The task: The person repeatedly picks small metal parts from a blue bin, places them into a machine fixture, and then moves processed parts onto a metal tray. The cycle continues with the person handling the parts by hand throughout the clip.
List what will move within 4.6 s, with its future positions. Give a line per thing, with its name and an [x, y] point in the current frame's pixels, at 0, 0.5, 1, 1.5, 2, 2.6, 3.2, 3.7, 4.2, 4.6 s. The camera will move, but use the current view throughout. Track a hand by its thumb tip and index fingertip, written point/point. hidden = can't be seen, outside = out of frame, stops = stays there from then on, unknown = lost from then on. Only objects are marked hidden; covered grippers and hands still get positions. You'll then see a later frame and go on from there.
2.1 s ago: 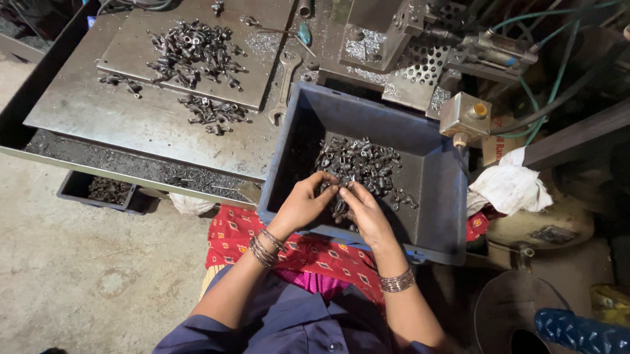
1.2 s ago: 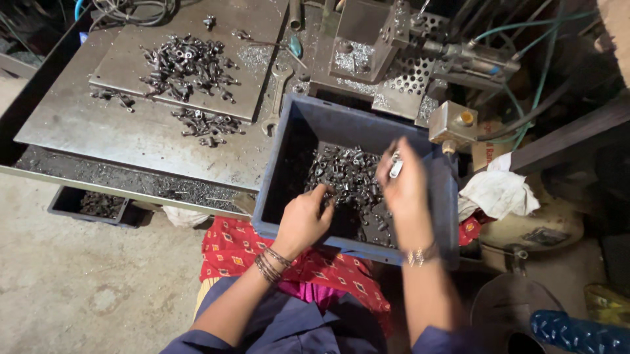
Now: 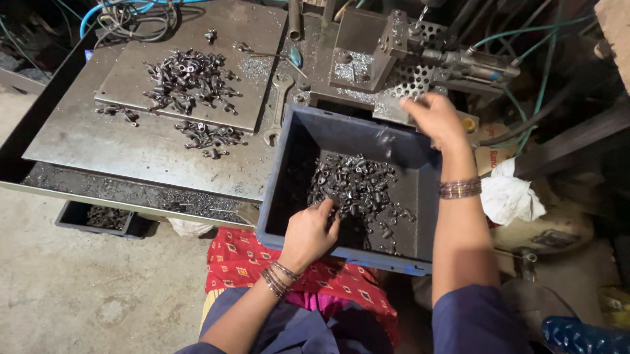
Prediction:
handful of small metal parts: [219, 140] [219, 140] [219, 140] [219, 140] [219, 140] [218, 136] [223, 142] [198, 144] [208, 150] [206, 153]
small metal eye-end part: [418, 102] [420, 55] [415, 56] [415, 56] hidden hidden hidden hidden hidden hidden
left hand: [337, 217]/[332, 207] [339, 215]/[334, 206] [338, 218]/[332, 208] [330, 210]/[332, 206] [325, 200]/[318, 165] [230, 125]/[219, 109] [238, 150]/[241, 140] [193, 129]/[199, 130] [228, 154]/[213, 146] [220, 153]/[211, 147]
right hand: [406, 102]/[411, 105] [421, 37]/[423, 38] [487, 136]/[483, 117] [480, 145]/[472, 127] [324, 227]/[326, 193] [318, 214]/[330, 203] [313, 216]/[326, 206] [312, 219]/[324, 208] [312, 215]/[324, 205] [314, 221]/[325, 211]

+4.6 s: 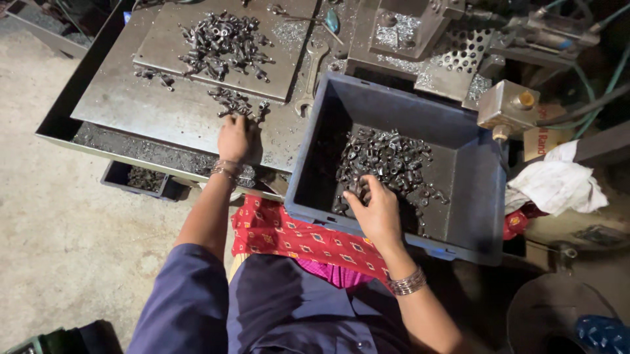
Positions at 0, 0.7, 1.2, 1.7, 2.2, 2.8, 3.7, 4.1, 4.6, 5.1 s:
handful of small metal parts: [239, 118] [236, 113] [254, 151] [339, 182] [341, 168] [340, 172] [338, 169] [339, 173] [339, 181] [344, 182]
small metal eye-end part: hidden hidden hidden [402, 160] [459, 32] [487, 30] [470, 6] [470, 6] hidden hidden
left hand: [253, 119]/[245, 113] [239, 119]/[240, 109] [250, 140]/[255, 137] [336, 191]/[340, 168] [337, 178]/[339, 156] [337, 182]/[338, 161] [336, 180]/[337, 159] [337, 183]/[339, 163] [339, 187]/[340, 168] [342, 193]/[341, 167]
right hand: [346, 193]/[359, 183] [343, 196]/[357, 184] [346, 197]/[360, 184] [412, 144]/[409, 143] outside [482, 30]/[485, 19] [511, 85]/[524, 69] [534, 112]/[527, 92] [351, 187]/[353, 169] [347, 194]/[351, 173]

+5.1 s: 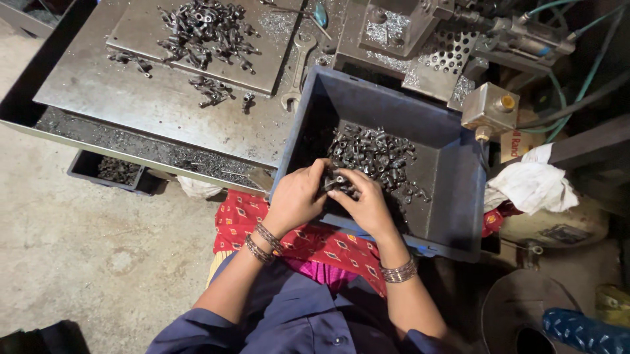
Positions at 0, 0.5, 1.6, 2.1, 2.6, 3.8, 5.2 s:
small metal eye-end part: [344, 187] [364, 185] [347, 186] [346, 186] [347, 186] [449, 43] [456, 21]
right hand: [331, 192]/[336, 171] [366, 174]/[364, 174] [338, 189]/[339, 191] [335, 190]/[336, 192] [336, 191]/[337, 192] [469, 10]/[454, 22] [472, 7]/[453, 10]

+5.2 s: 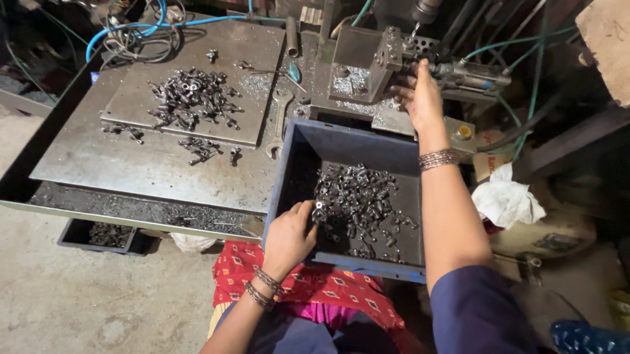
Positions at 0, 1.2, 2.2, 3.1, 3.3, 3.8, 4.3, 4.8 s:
handful of small metal parts: [318, 210] [317, 226] [324, 223] stops
small metal eye-end part: hidden [324, 218] [341, 213] stops
left hand: [315, 225]/[313, 206] [317, 238]/[309, 197] [324, 233]/[319, 214] stops
right hand: [422, 57]/[408, 60] [322, 227]/[319, 212] [339, 221]/[334, 206] [335, 222]/[330, 210] stops

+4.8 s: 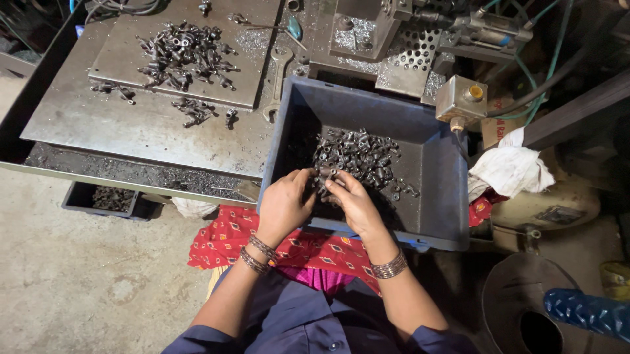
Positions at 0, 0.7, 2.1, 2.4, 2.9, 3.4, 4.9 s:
handful of small metal parts: [316, 184] [311, 179] [308, 172] [312, 176] [314, 181] [310, 179] [314, 186]
small metal eye-end part: [333, 175] [347, 151] [421, 20] [421, 25] [435, 23] [422, 13] hidden
left hand: [313, 193]/[312, 174] [312, 188]/[308, 170] [311, 179]/[307, 168] [314, 183]/[309, 171] [316, 187]/[312, 177] [315, 186]/[310, 174] [317, 193]/[311, 183]
right hand: [329, 183]/[323, 172] [358, 137]/[351, 135] outside [431, 9]/[423, 7] [439, 34]/[445, 16] [489, 113]/[479, 91] [340, 179]/[342, 164]

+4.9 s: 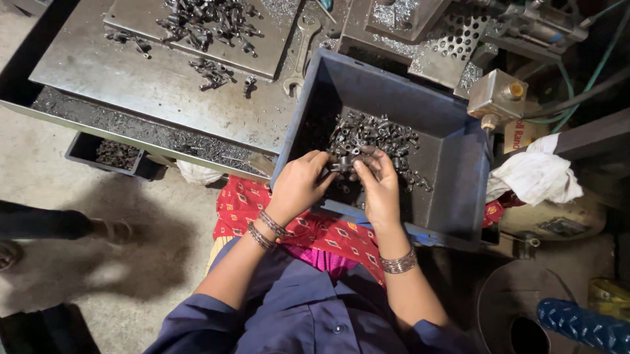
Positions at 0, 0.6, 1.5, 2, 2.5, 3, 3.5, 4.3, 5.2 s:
small metal eye-end part: [356, 153] [348, 163] [350, 165] [362, 161] [358, 163] [355, 162] [354, 163] [452, 53] [480, 13]
left hand: [335, 175]/[330, 163] [333, 174]/[325, 165] [334, 172]/[333, 155] [336, 172]/[332, 158] [336, 170]/[331, 161] [335, 170]/[330, 161] [334, 172]/[328, 162] [333, 164]/[324, 161] [332, 161]/[325, 157]
right hand: [358, 163]/[363, 148] [347, 168]/[343, 164] [360, 164]/[355, 156] [374, 159]/[368, 156] [369, 161]/[367, 155] [366, 161]/[363, 156] [364, 161]/[362, 157] [469, 23]/[456, 31] [467, 22]/[470, 7]

